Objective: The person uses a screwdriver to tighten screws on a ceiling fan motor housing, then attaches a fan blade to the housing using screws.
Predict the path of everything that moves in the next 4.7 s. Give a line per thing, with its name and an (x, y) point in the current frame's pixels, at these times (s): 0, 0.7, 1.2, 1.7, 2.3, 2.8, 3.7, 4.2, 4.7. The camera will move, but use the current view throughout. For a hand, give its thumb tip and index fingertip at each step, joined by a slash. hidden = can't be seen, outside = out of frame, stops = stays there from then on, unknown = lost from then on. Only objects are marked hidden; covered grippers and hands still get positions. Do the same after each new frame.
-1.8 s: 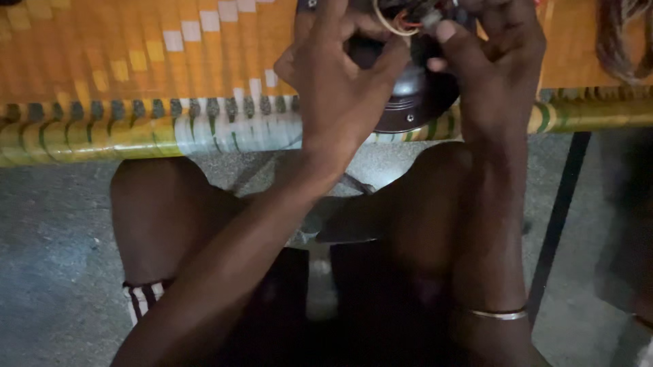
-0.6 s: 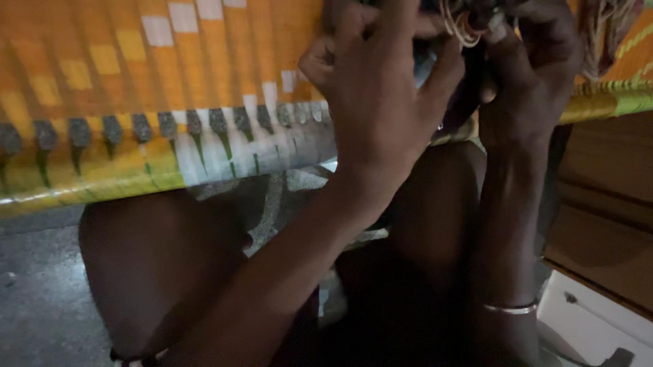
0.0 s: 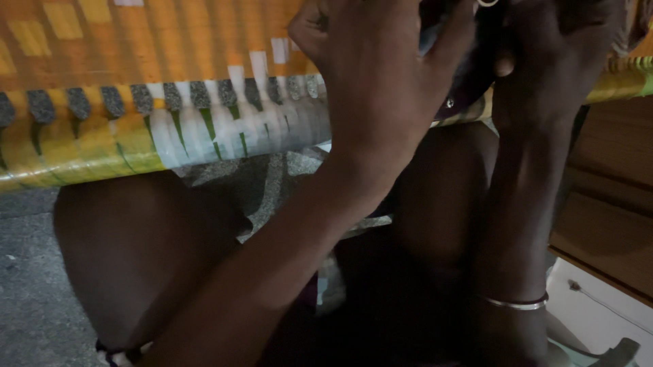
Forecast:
round dark brown fan motor housing: (434, 31) (442, 27) (436, 25) (440, 34) (514, 24) (530, 30) (510, 25) (500, 30) (488, 22)
black-handled screwdriver: hidden hidden hidden hidden (553, 39) (580, 56) (559, 91) (558, 97) (556, 96)
left hand: outside (482, 3)/outside outside (468, 20)/outside (508, 43)/outside (509, 48)/outside (495, 38)/(510, 8) (484, 34)/(501, 6) (469, 33)/(478, 6)
right hand: outside outside/(512, 23) outside (489, 21)/(507, 2) (522, 44)/outside (569, 65)/(578, 40) (546, 110)/(570, 78) (544, 116)/(566, 84) (547, 121)/(562, 89)

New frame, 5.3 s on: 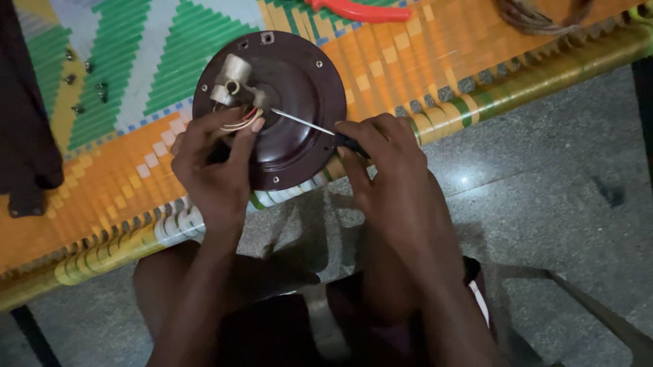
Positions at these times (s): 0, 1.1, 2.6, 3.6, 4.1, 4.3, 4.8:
black-handled screwdriver: (336, 136) (323, 134) (333, 132) (323, 141) (317, 149) (317, 146) (325, 151)
left hand: (258, 123)/(238, 113) (254, 120)/(237, 110) (246, 121)/(226, 114) stops
right hand: (342, 154)/(340, 125) (332, 155)/(356, 123) (357, 153)/(367, 136) (339, 171)/(341, 139) (330, 168)/(342, 154) (331, 160)/(339, 160) (350, 162)/(348, 158)

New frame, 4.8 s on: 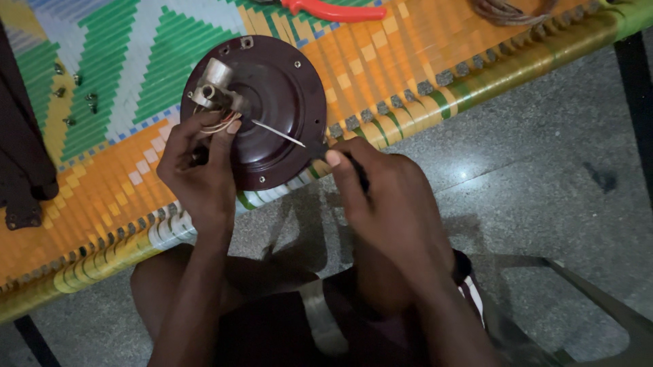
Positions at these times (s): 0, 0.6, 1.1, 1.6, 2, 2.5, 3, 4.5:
right hand: (332, 157)/(333, 154) (321, 157)/(324, 147) (319, 158)/(323, 148) (309, 165)/(329, 143) (314, 160)/(327, 145) (308, 157)/(323, 146) (305, 155)/(320, 150) (306, 152)/(312, 151)

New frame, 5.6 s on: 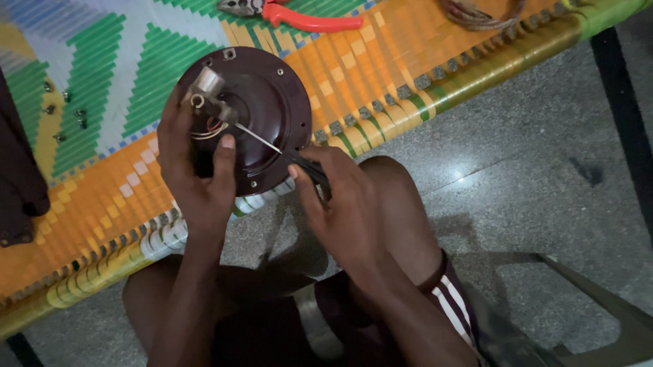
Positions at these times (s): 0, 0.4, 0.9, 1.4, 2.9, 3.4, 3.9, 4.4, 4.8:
black-handled screwdriver: (285, 155) (286, 155) (285, 149) (286, 154) (275, 157) (277, 157) (274, 159) stops
left hand: (226, 138)/(191, 102) (230, 130)/(200, 106) (224, 125)/(198, 100) (225, 127)/(199, 101) (219, 122)/(201, 102) stops
right hand: (292, 169)/(301, 156) (291, 168)/(301, 153) (290, 162)/(300, 147) (287, 157)/(298, 152) (274, 171)/(289, 161) (278, 171)/(292, 162) (274, 172)/(289, 160) (267, 178)/(282, 169) (273, 174)/(286, 165)

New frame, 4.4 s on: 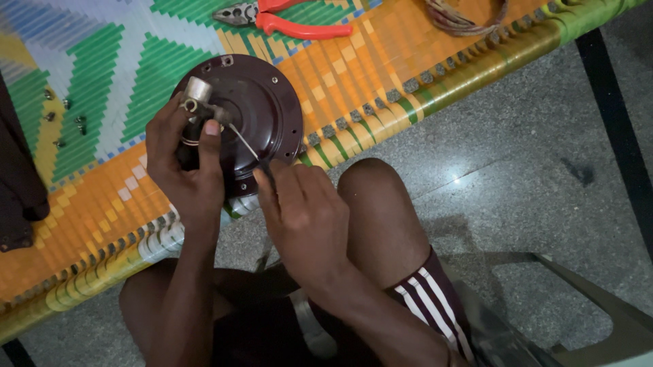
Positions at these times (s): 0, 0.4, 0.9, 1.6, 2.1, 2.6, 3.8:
round dark brown fan motor housing: (234, 124) (236, 123) (236, 122) (237, 124) (240, 121) (251, 124) (193, 101)
black-handled screwdriver: (260, 162) (264, 159) (256, 163) (259, 155) (303, 133) (316, 99) (202, 113)
left hand: (210, 126)/(192, 103) (212, 125)/(194, 104) (210, 124)/(192, 101) (209, 125)/(188, 99) (198, 130)/(176, 101) (217, 151)/(141, 117) (90, 150)/(70, 142)
right hand: (258, 177)/(273, 167) (264, 172)/(277, 163) (255, 182)/(270, 166) (258, 163)/(270, 164) (313, 139)/(312, 142) (311, 101)/(312, 74) (191, 128)/(177, 89)

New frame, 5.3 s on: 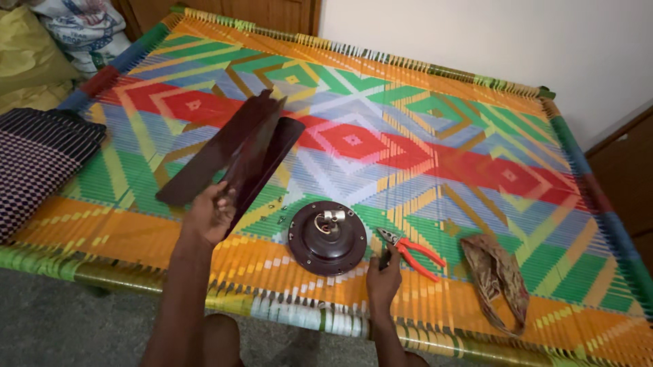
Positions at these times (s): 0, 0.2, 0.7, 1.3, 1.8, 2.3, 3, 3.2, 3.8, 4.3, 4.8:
black-handled screwdriver: (385, 256) (386, 258) (400, 243) hidden hidden hidden hidden hidden (395, 250) hidden hidden
dark brown fan blade: (250, 155) (261, 164) (349, 139) (467, 279) (478, 283) (463, 280) (458, 291) (462, 291) (460, 291) (450, 287) (448, 290)
left hand: (221, 185)/(222, 187) (229, 189)/(228, 193) (302, 246)/(297, 234) (329, 266)/(315, 227) (349, 267)/(313, 228) (356, 277)/(356, 251) (351, 277)/(361, 255) (351, 278)/(359, 254) (353, 278)/(360, 256) (353, 268)/(357, 254) (353, 272)/(358, 256)
right hand: (374, 256)/(389, 246) (377, 257)/(389, 247) (419, 235)/(398, 221) (470, 271)/(473, 263) (469, 276)/(476, 273) (467, 266)/(466, 270) (472, 283)/(470, 294) (463, 286)/(468, 294) (387, 234)/(396, 226) (282, 215)/(278, 214) (276, 218)/(278, 214)

